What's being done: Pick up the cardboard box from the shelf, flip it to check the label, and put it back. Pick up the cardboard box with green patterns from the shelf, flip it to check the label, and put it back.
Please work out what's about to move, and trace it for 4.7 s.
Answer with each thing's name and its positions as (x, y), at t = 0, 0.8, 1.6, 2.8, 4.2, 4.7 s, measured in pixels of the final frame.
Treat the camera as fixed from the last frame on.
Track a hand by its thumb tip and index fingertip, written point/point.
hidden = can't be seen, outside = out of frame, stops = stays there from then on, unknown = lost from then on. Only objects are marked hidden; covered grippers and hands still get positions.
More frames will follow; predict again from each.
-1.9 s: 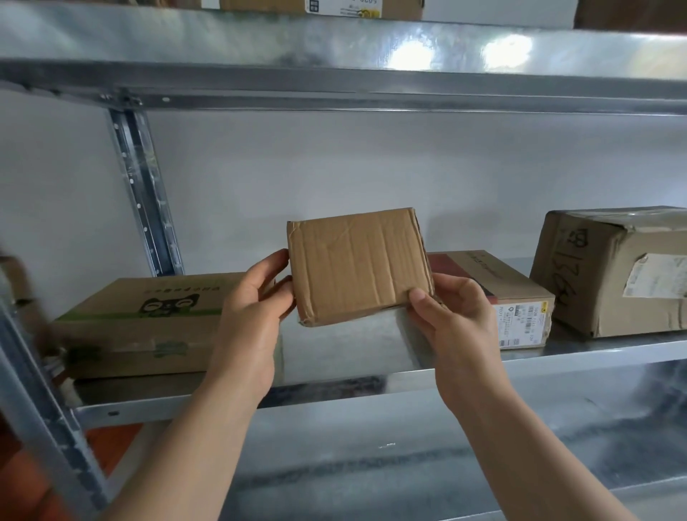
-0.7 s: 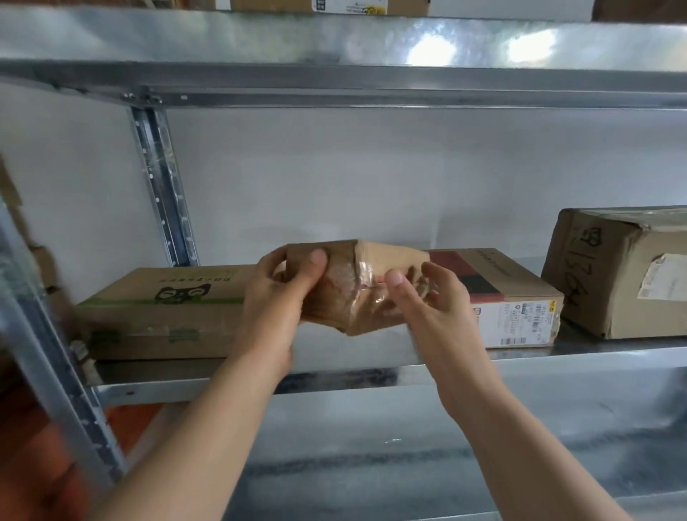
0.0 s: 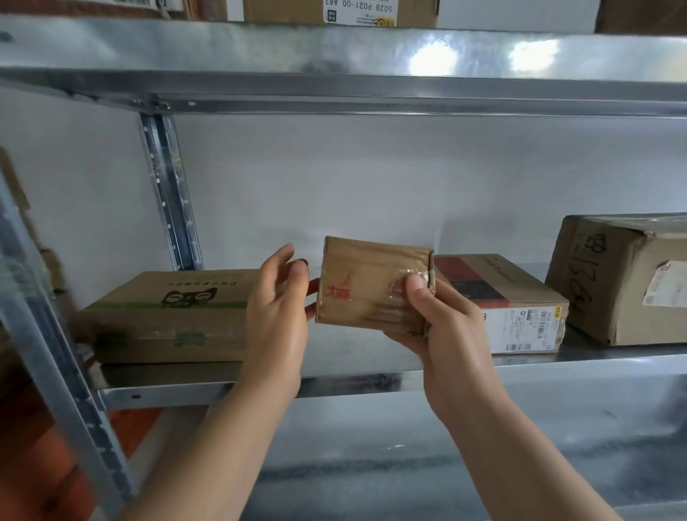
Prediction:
small brown cardboard box: (375, 286) (368, 273) (369, 278) (382, 302) (191, 328) (191, 328)
cardboard box with green patterns: (177, 315) (177, 315) (177, 315) (177, 315) (177, 315) (197, 310)
left hand: (296, 260)/(297, 240) (310, 262)/(316, 253) (313, 267)/(296, 241) (341, 294)/(338, 287) (117, 298)/(78, 297) (143, 290)/(79, 288)
right hand: (404, 280)/(389, 282) (443, 276)/(416, 267) (448, 274)/(416, 286) (409, 280)/(405, 293) (267, 296)/(290, 286) (256, 294)/(270, 287)

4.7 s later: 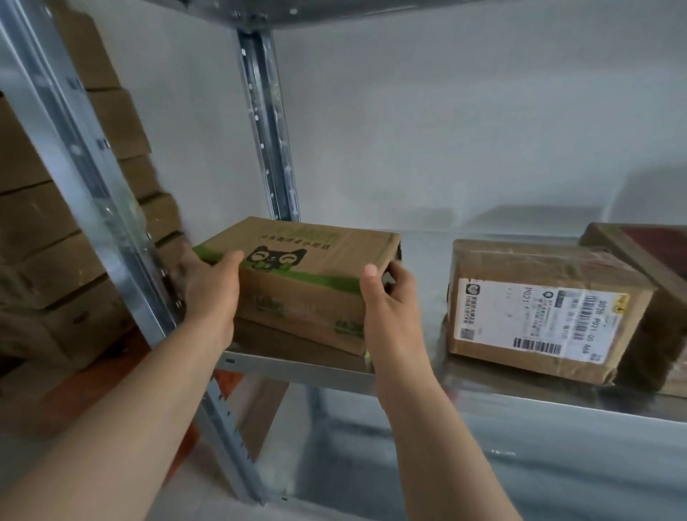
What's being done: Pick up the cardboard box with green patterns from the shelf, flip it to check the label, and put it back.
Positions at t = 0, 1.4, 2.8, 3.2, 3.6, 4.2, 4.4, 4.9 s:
cardboard box with green patterns: (295, 279) (312, 239) (25, 167) (182, 193) (283, 213) (294, 234) (292, 245) (293, 278)
left hand: (239, 244)/(181, 236) (156, 239)/(164, 236) (120, 221)/(174, 196) (178, 242)/(245, 209) (251, 285)/(265, 239) (198, 243)/(186, 190) (182, 259)/(186, 212) (173, 234)/(190, 209)
right hand: (366, 263)/(382, 253) (506, 274)/(504, 229) (131, 273)/(310, 140) (242, 290)/(347, 144) (380, 277)/(397, 207) (502, 271)/(452, 227) (526, 270)/(447, 238) (550, 268)/(475, 270)

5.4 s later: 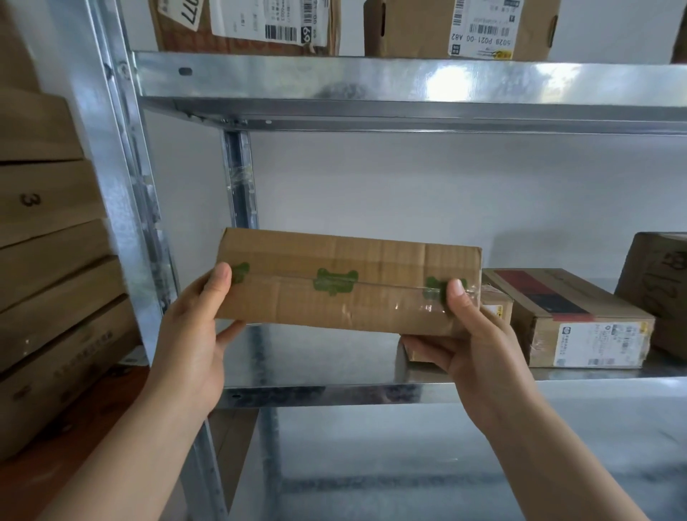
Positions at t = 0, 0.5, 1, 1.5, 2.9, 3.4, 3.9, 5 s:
cardboard box with green patterns: (349, 283) (356, 257) (329, 253) (304, 269) (370, 292) (376, 289) (345, 285) (303, 311)
left hand: (227, 266)/(235, 261) (194, 262)/(237, 238) (218, 271)/(227, 228) (293, 312)/(229, 244) (343, 315)/(330, 275) (282, 268)/(278, 247) (231, 242)/(246, 252) (225, 313)/(213, 300)
right hand: (450, 284)/(427, 288) (469, 271)/(444, 279) (438, 283)/(414, 295) (404, 296)/(392, 290) (449, 275)/(397, 293) (467, 277)/(423, 291) (472, 275)/(414, 296) (408, 280)/(395, 306)

